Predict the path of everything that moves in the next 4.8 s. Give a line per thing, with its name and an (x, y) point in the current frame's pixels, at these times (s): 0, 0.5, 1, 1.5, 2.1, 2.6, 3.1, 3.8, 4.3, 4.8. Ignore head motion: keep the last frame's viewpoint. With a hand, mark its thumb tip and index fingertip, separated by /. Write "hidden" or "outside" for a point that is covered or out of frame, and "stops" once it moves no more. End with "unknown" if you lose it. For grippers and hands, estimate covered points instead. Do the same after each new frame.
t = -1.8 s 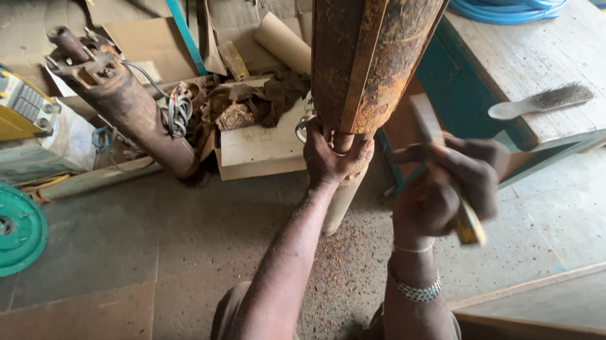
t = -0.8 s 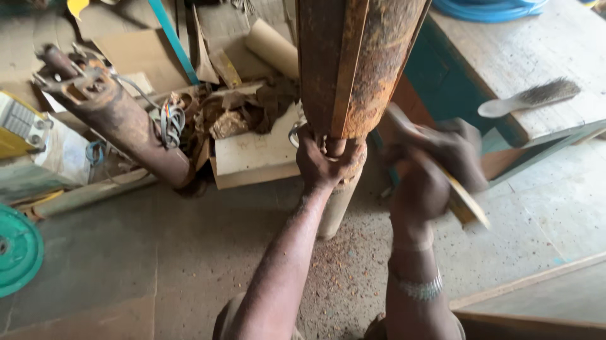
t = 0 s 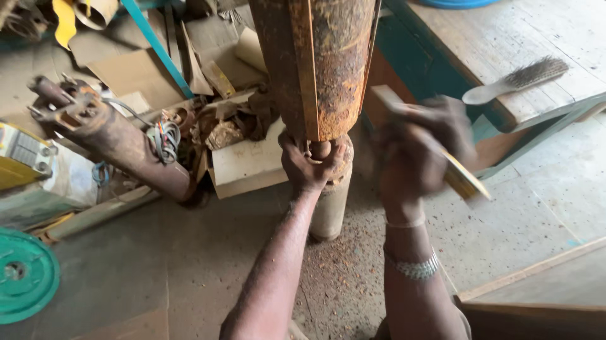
yellow metal chisel: (433, 145) (434, 134) (434, 114) (426, 105) (445, 136) (426, 127) (415, 117) (409, 161) (362, 196) (365, 139)
right hand: (426, 123)/(410, 117) (428, 109)/(408, 109) (427, 89)/(403, 87) (428, 97)/(412, 92) (428, 112)/(411, 104) (423, 107)/(406, 91) (396, 92)/(385, 84) (372, 151)/(369, 157) (365, 194)/(359, 186) (372, 156)/(401, 145)

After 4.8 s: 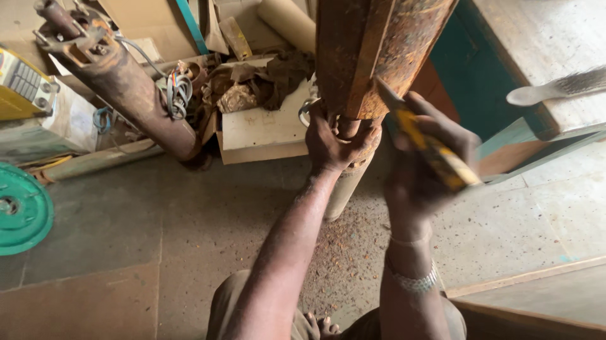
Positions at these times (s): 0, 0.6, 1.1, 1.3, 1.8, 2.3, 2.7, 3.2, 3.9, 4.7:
yellow metal chisel: (422, 138) (451, 170) (435, 156) (413, 143) (420, 141) (521, 132) (509, 108) (513, 79) (488, 124) (408, 175)
left hand: (375, 130)/(330, 103) (374, 129)/(330, 101) (375, 128)/(330, 101) (374, 129)/(329, 101) (372, 128)/(326, 102) (370, 132)/(323, 104) (372, 133)/(322, 100) (369, 135)/(319, 104) (370, 134)/(322, 103) (370, 132)/(319, 97)
right hand: (430, 159)/(462, 150) (423, 145)/(445, 139) (399, 126)/(421, 126) (389, 122)/(410, 122) (404, 128)/(427, 127) (469, 92)/(488, 86) (465, 74)/(483, 71) (465, 55)/(479, 53) (439, 86)/(455, 82) (381, 191)/(385, 178)

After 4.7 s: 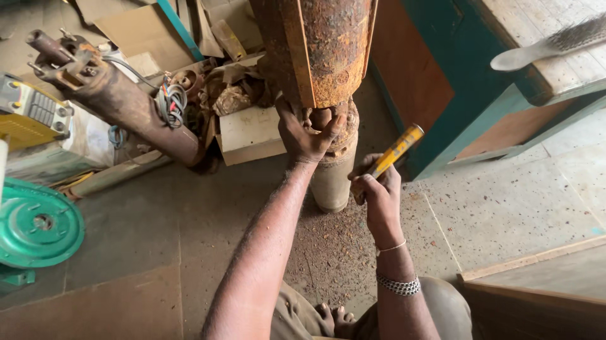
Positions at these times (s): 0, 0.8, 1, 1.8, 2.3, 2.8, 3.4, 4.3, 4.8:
yellow metal chisel: (390, 157) (417, 170) (446, 192) (386, 144) (376, 131) (362, 147) (383, 173) (368, 133) (368, 125)
left hand: (343, 116)/(290, 85) (353, 128)/(304, 96) (352, 130)/(315, 103) (353, 127)/(319, 105) (340, 121)/(321, 97) (352, 127)/(327, 99) (352, 122)/(325, 97) (350, 131)/(314, 105) (350, 131)/(319, 105)
right hand: (363, 176)/(367, 161) (401, 176)/(413, 159) (402, 173)/(428, 145) (362, 131)/(389, 123) (359, 126)/(378, 116) (347, 120)/(369, 126) (342, 118)/(370, 127) (343, 100)/(355, 108) (343, 86)/(353, 97)

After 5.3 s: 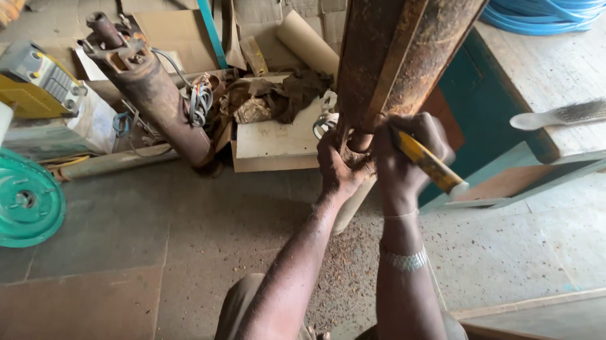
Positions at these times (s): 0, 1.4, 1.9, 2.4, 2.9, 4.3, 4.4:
yellow metal chisel: (421, 156) (422, 152) (404, 160) (409, 186) (411, 201) (409, 157) (431, 201)
left hand: (377, 160)/(350, 131) (381, 151)/(336, 113) (382, 154)/(338, 114) (383, 151)/(337, 117) (385, 157)/(343, 118) (383, 152)/(351, 118) (382, 150)/(350, 117)
right hand: (392, 136)/(407, 145) (409, 138)/(433, 139) (404, 150)/(420, 157) (402, 160)/(419, 165) (395, 162)/(401, 166) (399, 122)/(412, 131) (404, 122)/(421, 131)

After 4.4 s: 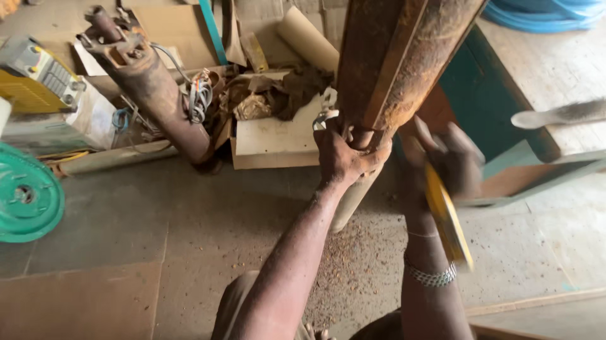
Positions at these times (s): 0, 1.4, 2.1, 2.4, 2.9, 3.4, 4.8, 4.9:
yellow metal chisel: (439, 196) (461, 202) (460, 179) (453, 169) (458, 162) (451, 154) (476, 167) (494, 185)
right hand: (413, 113)/(431, 123) (434, 194)/(435, 197) (444, 160)/(469, 159) (441, 158)/(468, 161) (444, 154)/(463, 156) (451, 153)/(468, 153) (461, 151)/(478, 147) (474, 154)/(490, 152)

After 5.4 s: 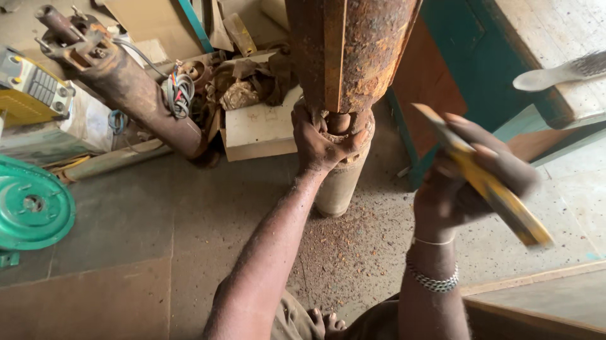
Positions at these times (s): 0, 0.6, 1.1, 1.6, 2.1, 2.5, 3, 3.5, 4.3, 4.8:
yellow metal chisel: (478, 176) (414, 171) (423, 175) (454, 170) (443, 164) (427, 131) (442, 170) (488, 169) (485, 167) (487, 162)
right hand: (445, 133)/(468, 126) (390, 138)/(402, 132) (392, 135)/(411, 124) (413, 124)/(436, 124) (405, 112)/(423, 105) (389, 112)/(407, 99) (410, 118)/(413, 116) (423, 107)/(440, 107) (414, 95)/(432, 90) (411, 97)/(431, 90)

